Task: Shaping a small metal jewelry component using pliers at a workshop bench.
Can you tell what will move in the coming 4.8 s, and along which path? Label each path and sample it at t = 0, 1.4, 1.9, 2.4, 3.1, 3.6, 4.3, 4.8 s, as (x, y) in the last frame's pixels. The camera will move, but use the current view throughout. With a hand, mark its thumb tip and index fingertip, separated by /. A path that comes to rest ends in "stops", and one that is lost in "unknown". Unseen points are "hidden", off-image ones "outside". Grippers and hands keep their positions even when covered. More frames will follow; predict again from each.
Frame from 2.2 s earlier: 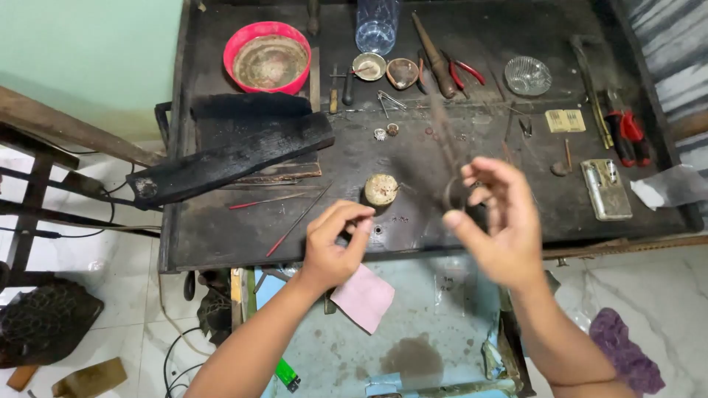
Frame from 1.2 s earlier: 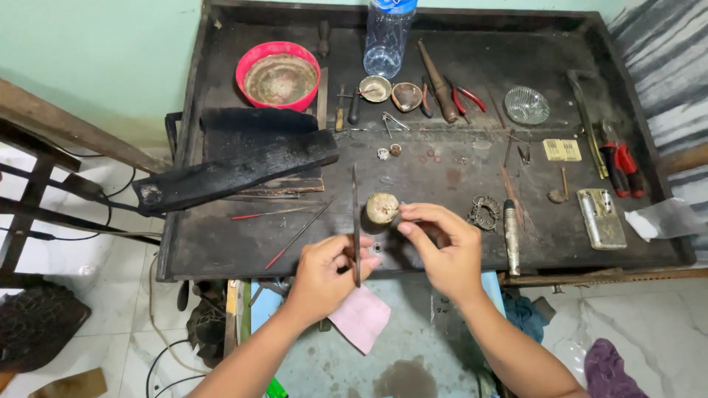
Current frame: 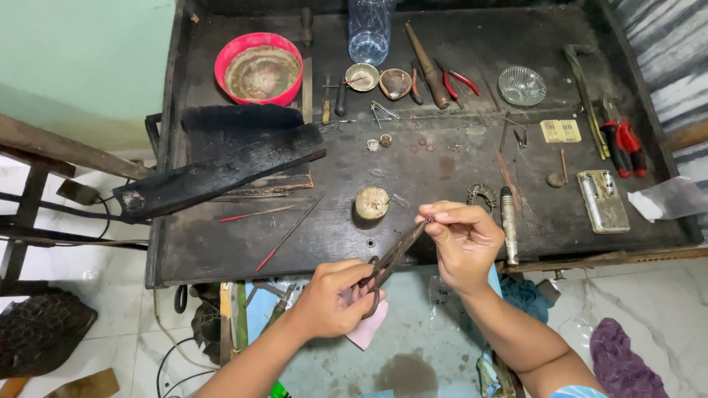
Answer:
left hand: (381, 290)/(361, 294) (376, 287)/(365, 295) (379, 285)/(367, 296) (379, 289)/(360, 295) (369, 289)/(372, 284) stops

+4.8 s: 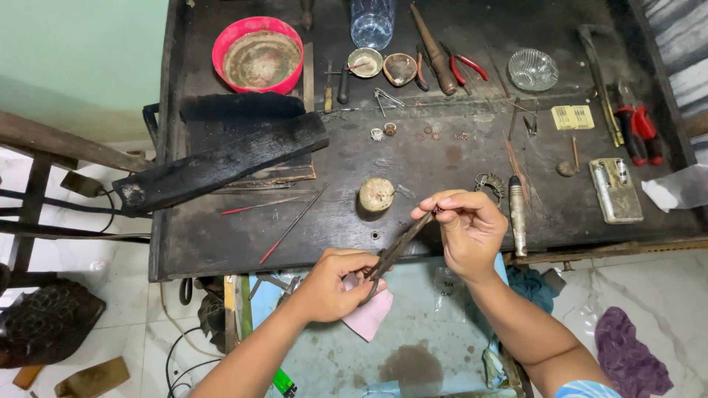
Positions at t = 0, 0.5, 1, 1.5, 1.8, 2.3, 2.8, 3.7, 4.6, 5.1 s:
left hand: (383, 284)/(382, 279) (373, 278)/(377, 275) (380, 277)/(381, 276) (386, 284)/(385, 276) (386, 283)/(381, 279) (377, 277)/(378, 272) (372, 274)/(373, 273) (378, 274)/(379, 270) stops
right hand: (445, 211)/(445, 207) (435, 209)/(432, 204) (435, 210)/(435, 203) (436, 211)/(440, 206) (438, 208)/(442, 203) (435, 205)/(434, 200) (432, 203)/(431, 196) (429, 204)/(437, 204) (424, 211)/(431, 216) (427, 214)/(433, 216)

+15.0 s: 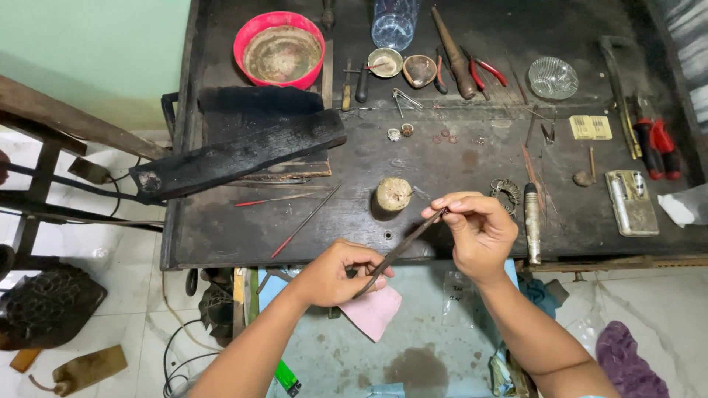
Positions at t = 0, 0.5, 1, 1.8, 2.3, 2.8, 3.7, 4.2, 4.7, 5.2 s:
dark metal shears: (402, 247) (356, 208) (348, 213) stops
small metal jewelry piece: (446, 210) hidden hidden (374, 242) (379, 251) stops
left hand: (387, 284)/(386, 280) (350, 232)/(348, 234) (342, 241)/(326, 241) (368, 244)/(367, 242) (376, 252)/(378, 254) stops
right hand: (449, 212)/(452, 211) (380, 275)/(382, 282) (378, 295)/(377, 296) (383, 250)/(380, 239) (381, 252)/(387, 250) stops

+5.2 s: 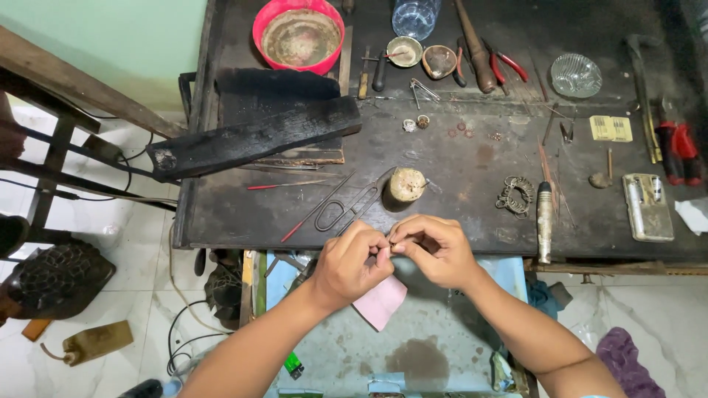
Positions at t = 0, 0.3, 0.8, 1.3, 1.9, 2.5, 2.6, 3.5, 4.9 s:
right hand: (391, 241)/(394, 243) (392, 239)/(396, 240) (395, 243)/(397, 243) (396, 241)/(396, 244) (393, 243)/(393, 243) (393, 243)/(393, 245) (393, 243)/(393, 245) (393, 244)/(394, 244) (503, 68)/(503, 63)

